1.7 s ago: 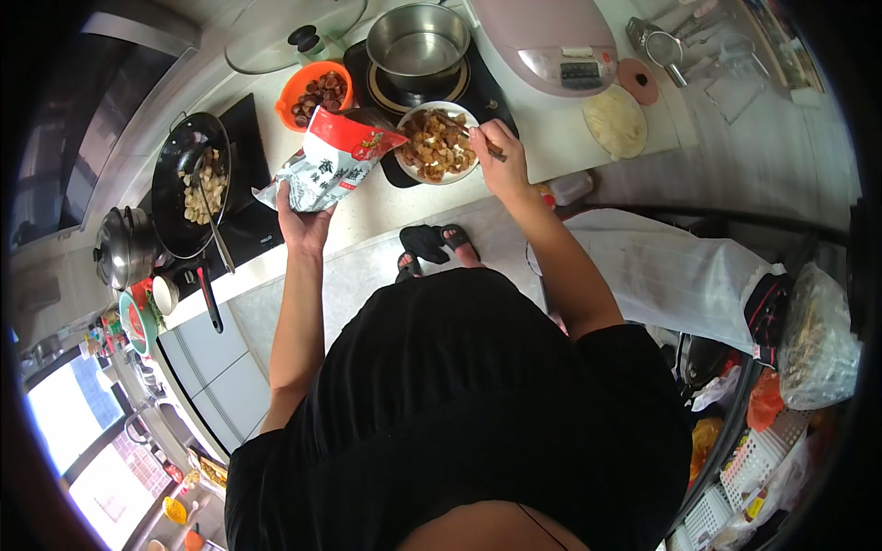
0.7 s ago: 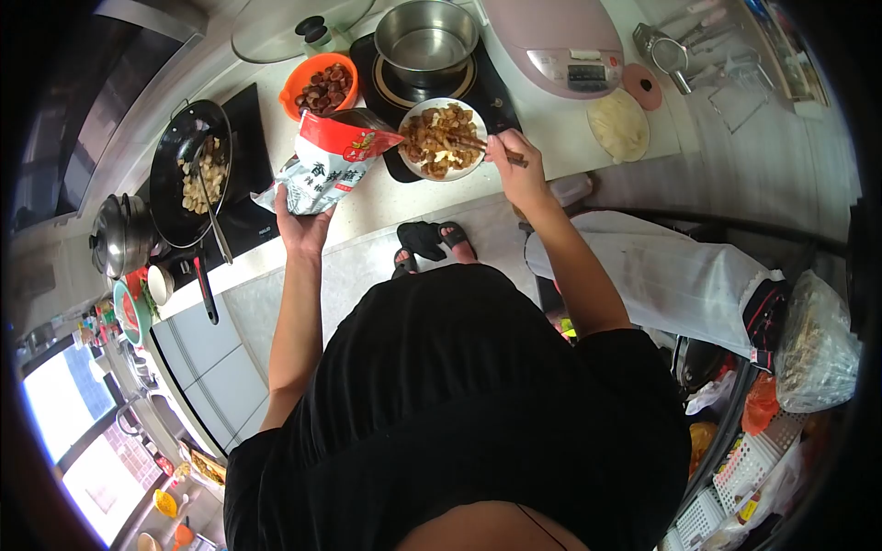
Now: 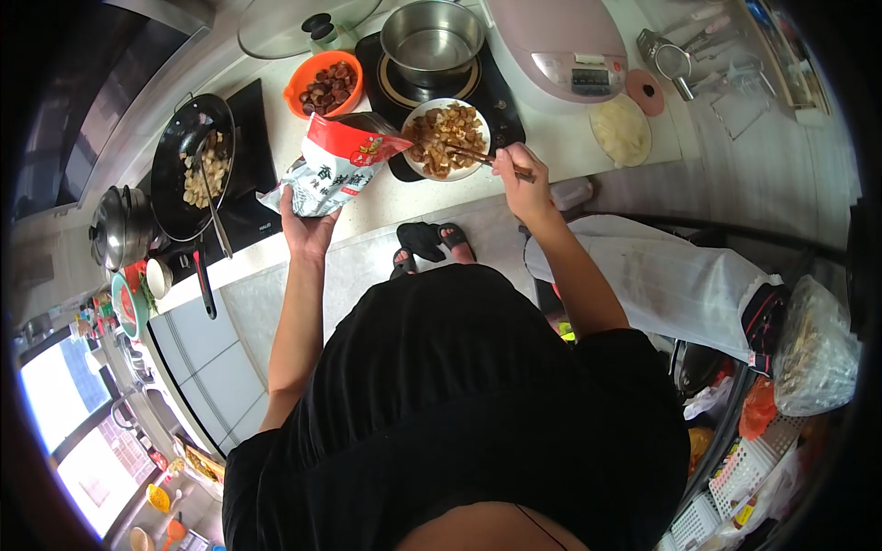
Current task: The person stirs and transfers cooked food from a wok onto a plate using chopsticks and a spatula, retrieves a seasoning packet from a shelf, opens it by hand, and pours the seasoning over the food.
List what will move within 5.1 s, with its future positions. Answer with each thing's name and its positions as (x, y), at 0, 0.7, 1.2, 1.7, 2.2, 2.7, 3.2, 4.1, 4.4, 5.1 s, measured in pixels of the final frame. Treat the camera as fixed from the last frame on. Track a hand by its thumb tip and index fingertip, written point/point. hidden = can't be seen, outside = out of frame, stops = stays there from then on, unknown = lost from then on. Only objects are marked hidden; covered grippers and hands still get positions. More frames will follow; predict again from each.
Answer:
red and white seasoning packet: (335, 164) (343, 159) (375, 144) (384, 144) (364, 148) (357, 128) (356, 121) (363, 141) (360, 144) (347, 157)
pair of brown chopsticks: (491, 161) (495, 151) (510, 173) (511, 174) (513, 173) (517, 169) (522, 168) (486, 157) (476, 157) (472, 149)
left hand: (289, 187)/(306, 173) (294, 180)/(310, 166) (328, 145)/(336, 138) (334, 140)/(340, 132) (317, 152)/(321, 143) (309, 133)/(316, 124) (304, 146)/(331, 131) (355, 166)/(403, 155) (354, 167)/(397, 158) (350, 176)/(391, 169)
right hand: (498, 152)/(503, 163) (509, 143)/(508, 154) (533, 160)/(524, 179) (531, 161)/(522, 177) (534, 161)/(525, 177) (541, 161)/(531, 175) (564, 167)/(548, 176) (500, 175)/(495, 173) (484, 175)/(482, 172) (480, 175)/(467, 154)

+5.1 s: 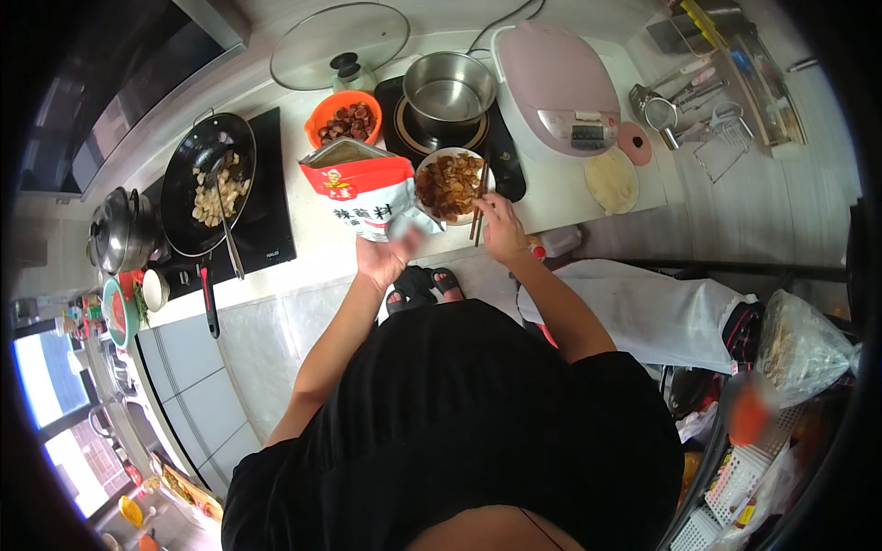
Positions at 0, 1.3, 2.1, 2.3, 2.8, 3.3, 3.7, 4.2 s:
red and white seasoning packet: (368, 194) (306, 262) (324, 262) (327, 259) (322, 262) (317, 264) (315, 270) (323, 268)
left hand: (369, 212)/(408, 210) (276, 262)/(253, 242) (296, 266)/(292, 263) (298, 263)/(292, 262) (292, 269)/(287, 264) (290, 266)/(289, 262) (291, 270)/(288, 269) (298, 265)/(294, 263)
right hand: (487, 220)/(477, 200) (319, 246)/(322, 236) (353, 242)/(357, 234) (357, 235)/(359, 228) (351, 235)/(355, 229) (335, 251)/(332, 233) (317, 256)/(322, 247) (317, 255)/(317, 255)

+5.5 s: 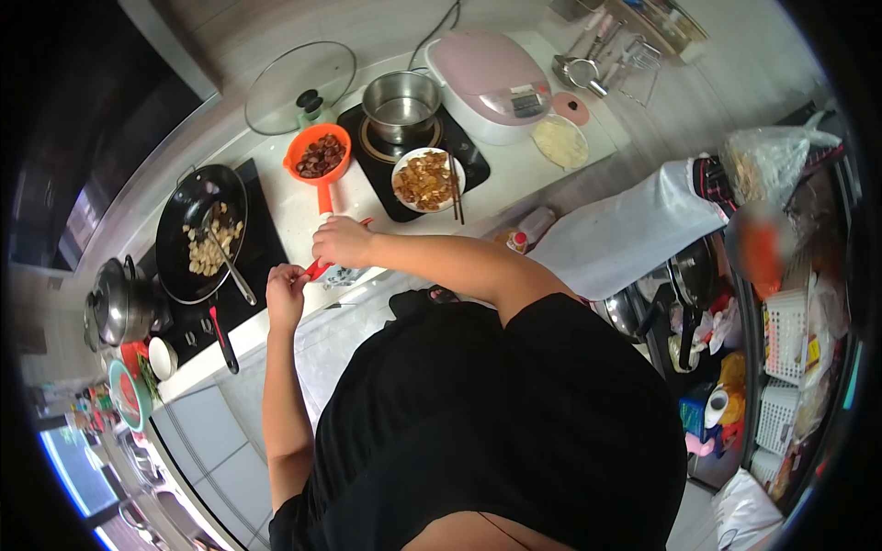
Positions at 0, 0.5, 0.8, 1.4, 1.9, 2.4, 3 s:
red and white seasoning packet: (335, 270) (344, 271) (381, 295) (606, 387) (672, 446) (679, 440) (693, 418)
left hand: (306, 277)/(302, 277) (320, 266)/(319, 266) (373, 282)/(364, 278) (595, 366)/(600, 367) (668, 432)/(673, 431) (679, 433)/(682, 427) (707, 401)/(703, 403)
right hand: (322, 266)/(326, 259) (344, 259)/(343, 255) (381, 281)/(385, 276) (616, 390)/(619, 387) (681, 448)/(685, 443) (684, 442)/(688, 441) (717, 509)/(728, 503)

